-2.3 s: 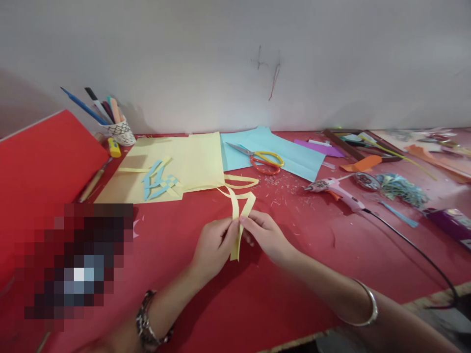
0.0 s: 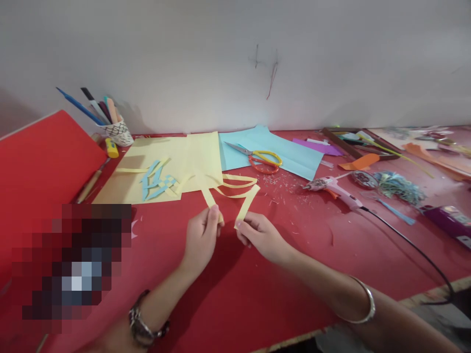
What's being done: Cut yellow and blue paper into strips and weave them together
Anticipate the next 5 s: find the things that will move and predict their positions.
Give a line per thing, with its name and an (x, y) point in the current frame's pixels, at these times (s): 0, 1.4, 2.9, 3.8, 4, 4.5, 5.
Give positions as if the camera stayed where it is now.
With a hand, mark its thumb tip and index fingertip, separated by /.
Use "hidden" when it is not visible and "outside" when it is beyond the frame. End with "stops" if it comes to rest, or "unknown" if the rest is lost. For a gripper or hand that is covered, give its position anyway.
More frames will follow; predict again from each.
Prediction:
yellow paper strip: (248, 201) (235, 227) (227, 215) (233, 234) (239, 232) (236, 228) (237, 223)
yellow paper strip: (208, 196) (209, 263) stops
left hand: (218, 206)/(219, 230) (218, 242)/(213, 249) (198, 219)/(185, 228) (229, 231)/(229, 239) (228, 228)/(227, 237) (227, 226)/(227, 238) (218, 221)/(221, 230)
right hand: (235, 224)/(240, 238) (247, 228)/(255, 229) (254, 215)/(258, 221) (233, 232)/(239, 246) (232, 232)/(237, 241) (235, 228)/(238, 241) (241, 226)/(244, 234)

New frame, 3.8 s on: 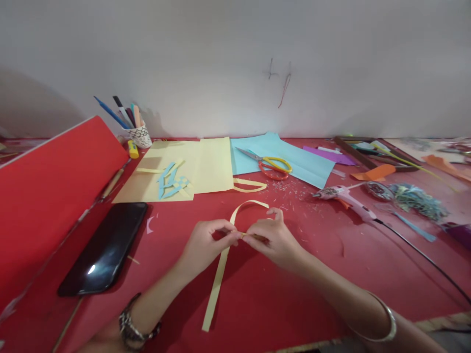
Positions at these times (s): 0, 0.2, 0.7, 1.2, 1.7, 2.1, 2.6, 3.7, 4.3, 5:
yellow paper strip: (244, 235) (249, 234) (247, 230) (247, 225) (243, 210) (239, 204) (238, 203) (269, 202) (248, 276) (248, 276)
yellow paper strip: (222, 263) (222, 263) (222, 263) (222, 263) (222, 263) (222, 263) (222, 263) (222, 263) (221, 216) (243, 221)
left hand: (240, 232)/(239, 240) (238, 230)/(238, 239) (238, 227)/(237, 239) (230, 222)/(232, 231) (213, 211)/(213, 220) (208, 207)/(208, 216) (207, 205)/(208, 212) (234, 231)/(226, 223) (214, 213)/(221, 213) (233, 218)/(248, 217)
right hand: (243, 234)/(248, 248) (242, 234)/(246, 244) (245, 230)/(247, 243) (251, 228)/(253, 237) (265, 210)/(267, 215) (274, 198)/(271, 205) (272, 201)/(268, 203) (310, 194)/(302, 212) (269, 211)/(264, 209) (245, 228)/(247, 237)

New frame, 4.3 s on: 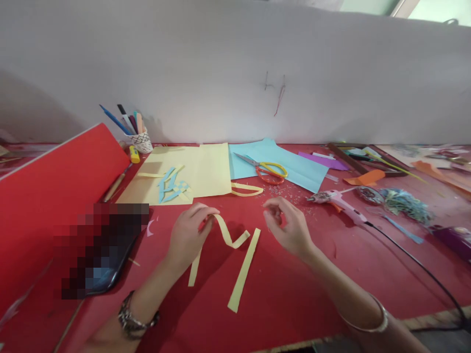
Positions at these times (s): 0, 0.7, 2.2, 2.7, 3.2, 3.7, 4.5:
yellow paper strip: (218, 218) (238, 222) (246, 216) (251, 216) (243, 218) (243, 237) (235, 239)
left hand: (212, 215)/(218, 216) (230, 220)/(244, 219) (240, 230)/(247, 254) (248, 244)/(246, 263) (246, 246)/(254, 259) (236, 232)/(240, 231) (238, 237)/(243, 231)
right hand: (264, 214)/(259, 212) (241, 230)/(243, 238) (244, 224)/(250, 230) (252, 213)/(262, 227) (251, 217)/(256, 213) (253, 230)/(266, 239) (243, 256)/(236, 246)

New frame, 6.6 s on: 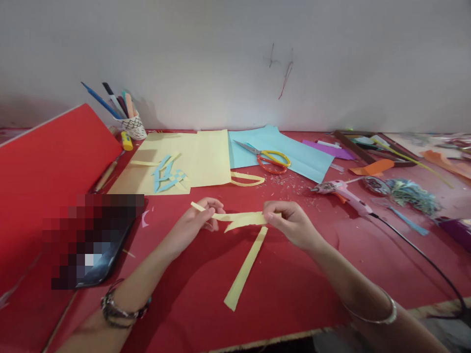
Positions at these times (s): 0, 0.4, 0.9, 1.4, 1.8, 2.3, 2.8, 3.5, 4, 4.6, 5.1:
yellow paper strip: (241, 218) (242, 230) (237, 216) (237, 214) (236, 226) (236, 224) (237, 230) (237, 222) (239, 224) (240, 210) (234, 197)
left hand: (217, 208)/(222, 210) (239, 238)/(229, 246) (219, 213)/(210, 219) (217, 209)/(211, 212) (222, 220)/(220, 215) (230, 221)/(236, 215) (235, 228)/(237, 210) (230, 215)/(234, 233) (228, 215)/(229, 228) (209, 200)/(213, 212) (201, 195)/(204, 201)
right hand: (261, 214)/(266, 227) (249, 225)/(269, 232) (260, 215)/(278, 227) (257, 217)/(261, 225) (247, 226)/(247, 230) (244, 224)/(247, 237) (241, 231)/(252, 244) (245, 229)/(258, 241) (241, 237)/(252, 239) (256, 220)/(250, 206) (266, 198)/(262, 204)

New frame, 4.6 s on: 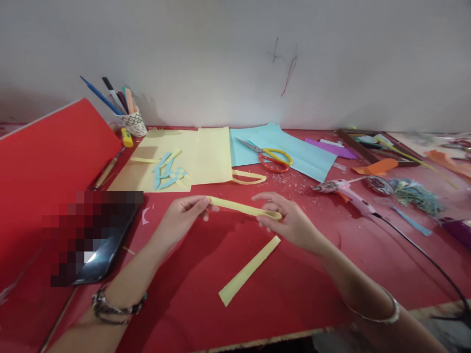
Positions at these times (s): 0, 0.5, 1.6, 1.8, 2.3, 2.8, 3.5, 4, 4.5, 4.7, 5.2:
yellow paper strip: (241, 208) (236, 195) (254, 218) (242, 255) (262, 241) (249, 234) (260, 234) (258, 235) (246, 222) stops
yellow paper strip: (249, 176) (249, 176) (249, 176) (249, 176) (249, 176) (249, 176) (249, 176) (249, 176) (254, 184) (249, 201) (261, 185)
narrow yellow paper sheet: (213, 155) (213, 155) (213, 155) (213, 155) (213, 155) (213, 155) (215, 151) (209, 130) (205, 151) stops
light blue paper sheet: (297, 153) (297, 153) (297, 153) (297, 153) (297, 153) (297, 153) (297, 153) (297, 153) (297, 153) (297, 153) (304, 142)
left hand: (210, 198)/(214, 210) (202, 193)/(205, 199) (199, 189)/(205, 191) (204, 195)/(209, 196) (251, 260)/(261, 242) (221, 244)/(233, 230) (250, 264)/(260, 253) (244, 264)/(260, 253) (228, 253)/(247, 240) stops
right hand: (258, 219)/(252, 204) (268, 196)/(265, 202) (286, 218)/(282, 230) (284, 230)/(288, 247) (282, 235)/(288, 247) (272, 218)/(275, 225) (240, 161)/(230, 155) (227, 150)/(220, 152) (247, 205)/(237, 198) (261, 190)/(251, 185) unknown

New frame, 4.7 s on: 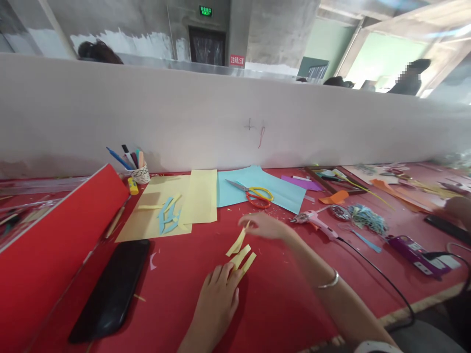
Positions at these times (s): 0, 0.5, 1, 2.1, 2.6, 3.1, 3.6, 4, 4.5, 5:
yellow paper strip: (241, 256) (240, 255) (241, 255) hidden (222, 225) (222, 225) (222, 225) (222, 225) (222, 225) hidden
yellow paper strip: (239, 240) (243, 219) (243, 219) (243, 219) (243, 219) (243, 219) (243, 219) (243, 219) (243, 219) hidden
light blue paper sheet: (277, 190) (279, 182) (281, 173) (246, 278) (223, 289) (221, 280) (221, 282) (221, 279) (228, 285) (245, 283)
left hand: (228, 288)/(243, 273) (229, 285)/(243, 273) (229, 286)/(243, 273) (167, 231)/(170, 226) (236, 338)/(238, 322) (213, 317)/(211, 328) (151, 345)/(161, 340) (198, 336)/(205, 328) (242, 329)/(241, 352) (247, 277)/(244, 276)

